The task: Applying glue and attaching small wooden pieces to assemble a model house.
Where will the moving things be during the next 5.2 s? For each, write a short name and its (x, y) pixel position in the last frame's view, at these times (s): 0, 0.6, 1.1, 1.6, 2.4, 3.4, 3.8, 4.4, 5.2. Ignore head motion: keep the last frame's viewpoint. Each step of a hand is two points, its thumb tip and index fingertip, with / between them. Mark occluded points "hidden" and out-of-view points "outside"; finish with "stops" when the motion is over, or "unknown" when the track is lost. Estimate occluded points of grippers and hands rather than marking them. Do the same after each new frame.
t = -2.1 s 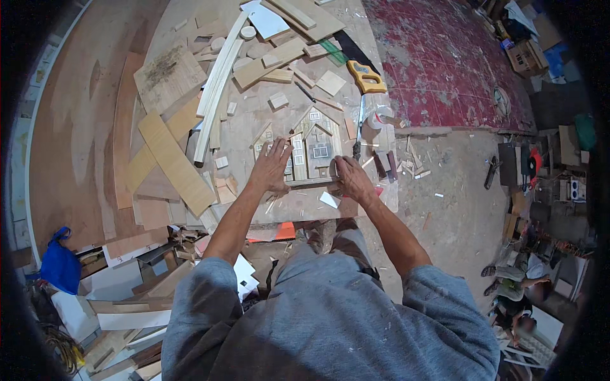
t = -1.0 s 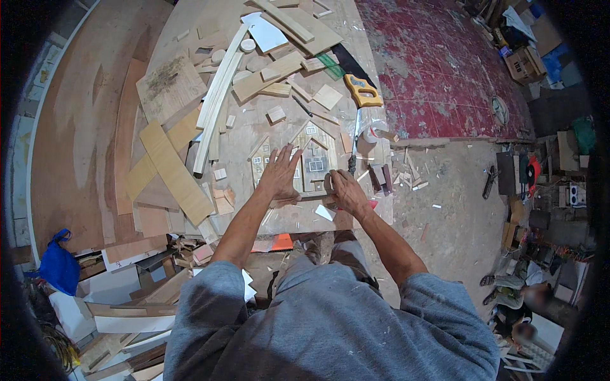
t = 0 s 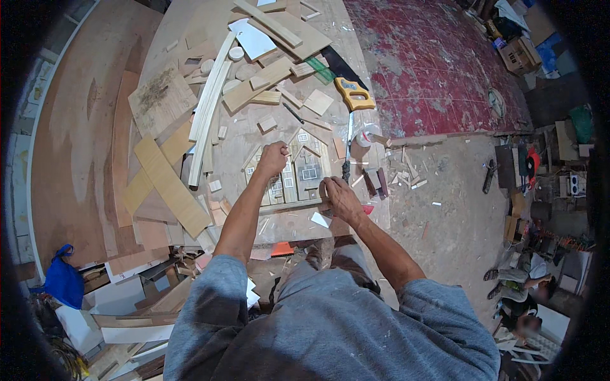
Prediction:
left hand: (283, 158)/(286, 149) (289, 181)/(286, 162) (289, 211)/(288, 196) (290, 210)/(290, 194) (292, 217)/(290, 206) (293, 211)/(298, 196) (295, 210)/(299, 193) (288, 208)/(294, 195) (297, 208)/(297, 194)
right hand: (330, 203)/(325, 182) (330, 202)/(326, 183) (330, 202)/(327, 180) (329, 200)/(327, 179) (335, 213)/(326, 195) (312, 213)/(304, 196) (313, 211)/(305, 195) (332, 196)/(330, 176) (303, 138)/(296, 119)

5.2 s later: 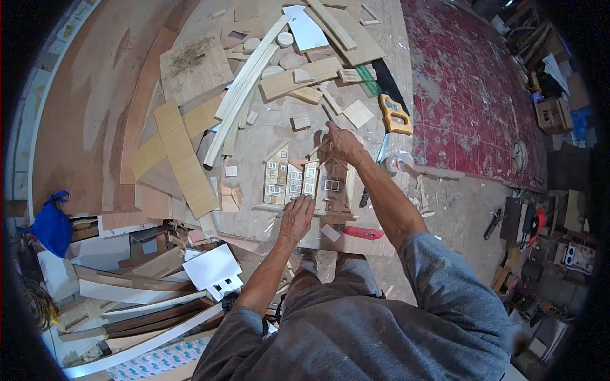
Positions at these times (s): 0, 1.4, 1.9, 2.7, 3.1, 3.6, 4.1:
left hand: (309, 215)/(313, 200) (310, 216)/(314, 203) (296, 213)/(299, 201) (308, 214)/(311, 202) (320, 213)/(327, 202) (324, 215)/(331, 197) (331, 211)/(339, 195)
right hand: (333, 144)/(330, 124) (312, 156)/(309, 139) (298, 160)/(303, 148) (350, 145)/(355, 131) stops

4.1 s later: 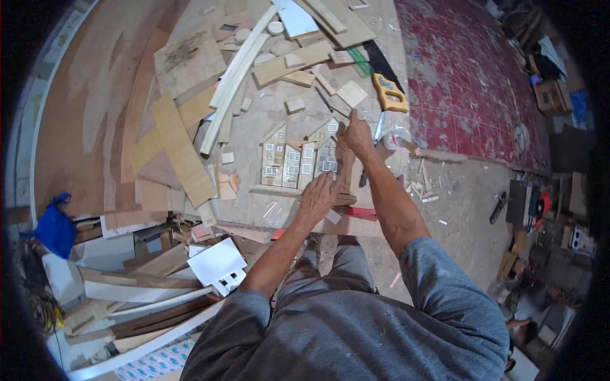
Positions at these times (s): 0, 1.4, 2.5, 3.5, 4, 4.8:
left hand: (330, 192)/(337, 175) (299, 236)/(304, 224) (295, 210)/(289, 204) (308, 187)/(295, 193) (313, 188)/(301, 191) (269, 154)/(262, 153)
right hand: (343, 125)/(352, 116) (373, 209)/(371, 193) (365, 151)/(368, 140) (337, 131)/(340, 123) (339, 126)/(343, 117) (367, 155)/(371, 142)

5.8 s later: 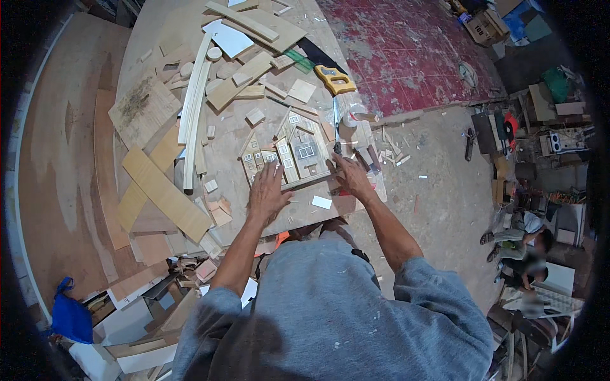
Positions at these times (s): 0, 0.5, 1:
left hand: (290, 191)/(279, 166) (284, 194)/(276, 171) (301, 202)/(294, 201)
right hand: (338, 177)/(335, 155) (333, 176)/(325, 160) (317, 141)/(314, 124)

